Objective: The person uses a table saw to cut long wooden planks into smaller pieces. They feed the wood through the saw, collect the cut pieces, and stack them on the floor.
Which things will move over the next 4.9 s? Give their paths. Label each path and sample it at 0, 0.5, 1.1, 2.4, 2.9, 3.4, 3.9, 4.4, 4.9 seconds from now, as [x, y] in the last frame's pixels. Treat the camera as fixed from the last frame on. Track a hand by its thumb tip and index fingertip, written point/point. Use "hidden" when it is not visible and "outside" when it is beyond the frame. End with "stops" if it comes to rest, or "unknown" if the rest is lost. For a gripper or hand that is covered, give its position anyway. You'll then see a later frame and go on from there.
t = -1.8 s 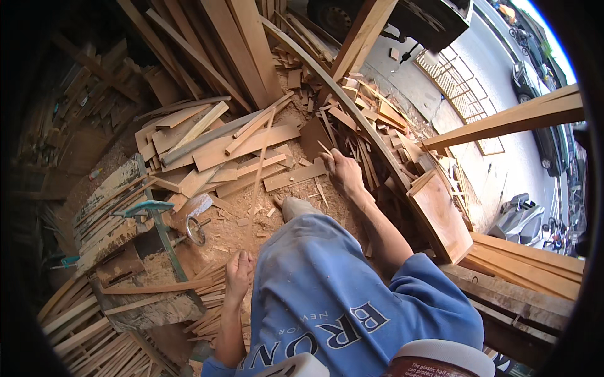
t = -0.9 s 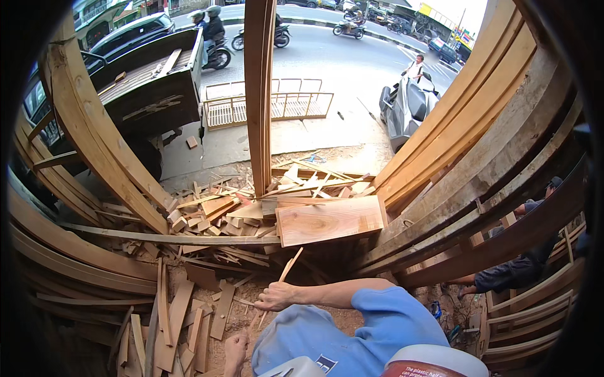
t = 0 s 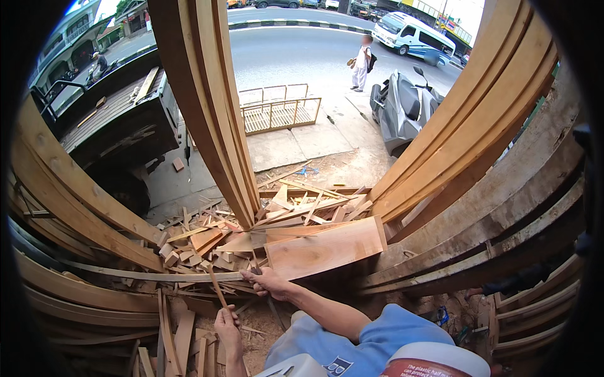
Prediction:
thin wooden offcut sticks: [266, 294] [322, 231] hidden hidden hidden hidden hidden hidden hidden
left hand: [228, 309]/[237, 309] [253, 353]/[252, 350] outside outside outside outside outside outside outside
right hand: [246, 272]/[248, 279] [315, 217]/[317, 219] [264, 305]/[265, 300] outside outside outside outside outside outside

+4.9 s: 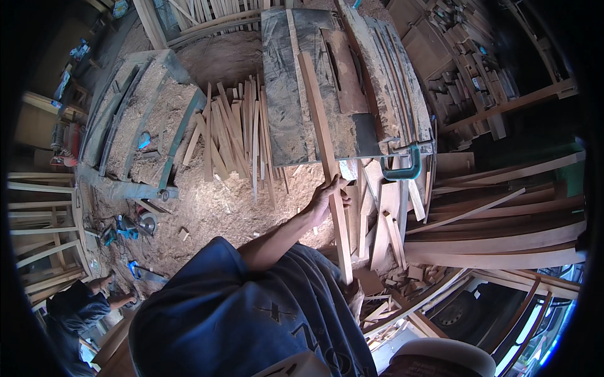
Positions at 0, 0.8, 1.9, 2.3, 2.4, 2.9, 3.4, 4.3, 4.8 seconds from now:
long narrow wooden plank: [328, 165] [358, 168] [385, 178] [382, 167] [382, 165] [380, 157] [378, 141] [378, 133] [372, 118]
left hand: [335, 177]/[345, 182] [356, 172]/[366, 178] [378, 177]/[371, 163] [376, 168]/[368, 154] [375, 166]/[368, 153] [372, 160]/[366, 146] [371, 142]/[364, 129] [374, 168]/[369, 153] [371, 150]/[366, 133]
right hand: [341, 284]/[349, 279] [372, 270]/[381, 264] [385, 263]/[380, 269] [382, 254]/[378, 262] [382, 252]/[378, 260] [381, 245]/[376, 253] [381, 230]/[375, 240] [383, 216]/[376, 225] [377, 197]/[372, 206]

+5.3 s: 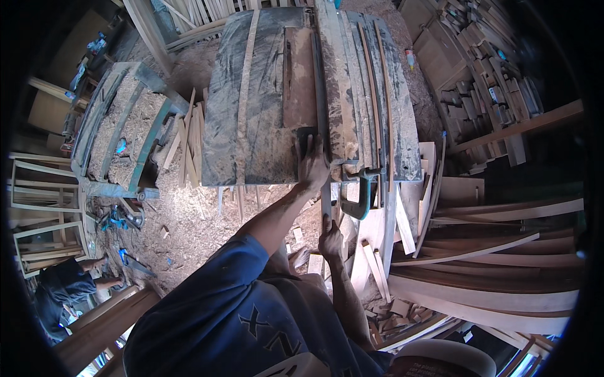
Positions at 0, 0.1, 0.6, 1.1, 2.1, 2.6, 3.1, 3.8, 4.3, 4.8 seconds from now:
long narrow wooden plank: [324, 124] [324, 123] [322, 109] [321, 101] [322, 106] [322, 99] [320, 89] [320, 78] stops
left hand: [324, 155]/[318, 135] [324, 157]/[317, 138] [328, 184]/[320, 165] [326, 167]/[320, 149] [323, 177]/[320, 158] [323, 181]/[322, 159] [322, 162]/[320, 142] [320, 151]/[320, 130] [287, 179]/[288, 160] [261, 234]/[268, 223]
right hand: [328, 217]/[326, 226] [329, 215]/[326, 225] [325, 207]/[325, 211] [324, 191]/[325, 195] [321, 210]/[330, 188] [320, 210]/[325, 214] [320, 192]/[323, 194] [318, 179]/[321, 181] [319, 170]/[322, 168] [321, 166]/[324, 163]

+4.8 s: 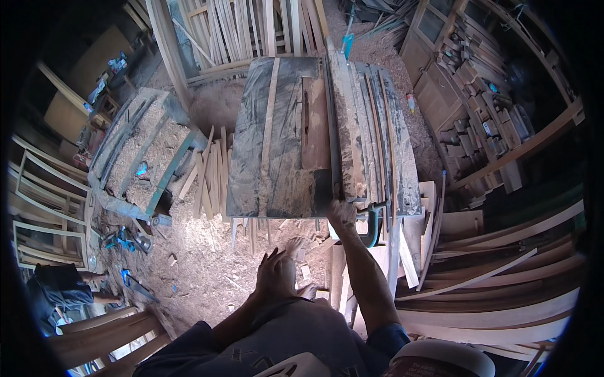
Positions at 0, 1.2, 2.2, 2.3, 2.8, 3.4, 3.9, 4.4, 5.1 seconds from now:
long narrow wooden plank: [333, 127] [380, 309] [332, 253] [332, 247] [335, 236] [336, 222] [335, 211] [337, 193] [335, 188]
left hand: [279, 262]/[285, 252] [313, 237]/[316, 221] [337, 267]/[336, 268] [338, 268]/[336, 263] [339, 252]/[333, 237] [340, 238]/[333, 223] [338, 225]/[332, 210] [339, 202]/[332, 188] [339, 228]/[338, 211]

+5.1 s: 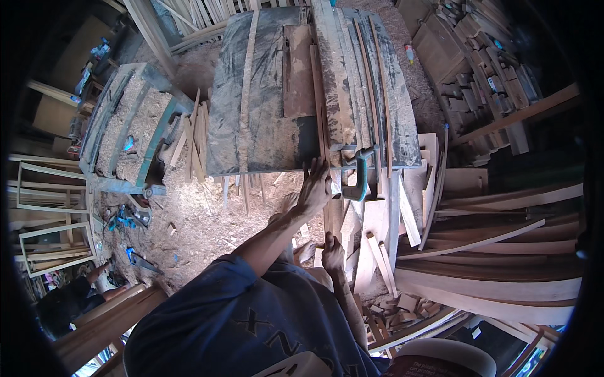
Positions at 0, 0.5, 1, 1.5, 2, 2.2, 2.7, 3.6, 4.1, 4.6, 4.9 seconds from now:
long narrow wooden plank: [323, 137] [322, 126] [323, 117] [322, 111] [322, 110] [322, 108] [321, 101] [326, 227] [240, 212] [231, 189] [206, 143]
left hand: [329, 180]/[327, 161] [328, 166]/[325, 147] [325, 155]/[325, 136] [321, 149]/[324, 129] [319, 143]/[323, 122] [319, 141]/[323, 121] [293, 214]/[299, 201] [317, 245]/[322, 244] [206, 222]/[218, 220] [197, 279]/[198, 275] [187, 325]/[190, 323]
right hand: [330, 232]/[326, 242] [329, 219]/[326, 231] [329, 208]/[325, 220] [329, 199]/[325, 211] [328, 193]/[325, 206] [328, 191]/[325, 204] [323, 181]/[324, 184] [339, 330]/[338, 327] [287, 304]/[294, 299] [222, 255]/[232, 255] [178, 197]/[195, 185]

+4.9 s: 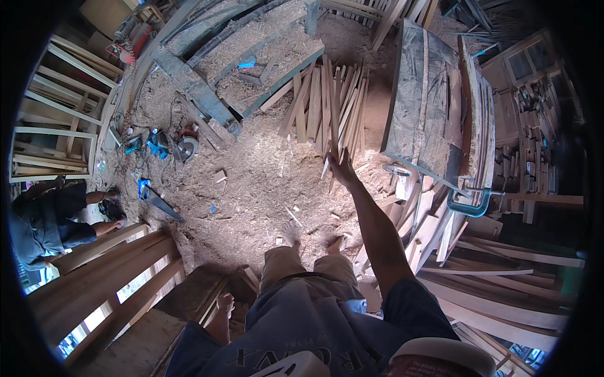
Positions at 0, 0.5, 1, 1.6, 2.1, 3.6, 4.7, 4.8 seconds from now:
long narrow wooden plank: [332, 108] [328, 117] [328, 117] [328, 117] [328, 117] [312, 101] [324, 124] [324, 124]
thin dark wooden strip: hidden hidden hidden hidden [324, 138] [295, 128] hidden hidden
left hand: [229, 293]/[231, 291] [266, 218]/[266, 212] [265, 234]/[264, 230] [251, 208]/[245, 204] [308, 158]/[306, 158] [289, 143]/[293, 146] [265, 206]/[264, 199] [298, 199]/[289, 195]
right hand: [326, 153]/[339, 148] [313, 267]/[315, 260] [354, 262]/[355, 263] [324, 180]/[330, 178] [318, 163]/[319, 162] [292, 133]/[302, 128] [315, 287]/[310, 288] [319, 294]/[314, 294]

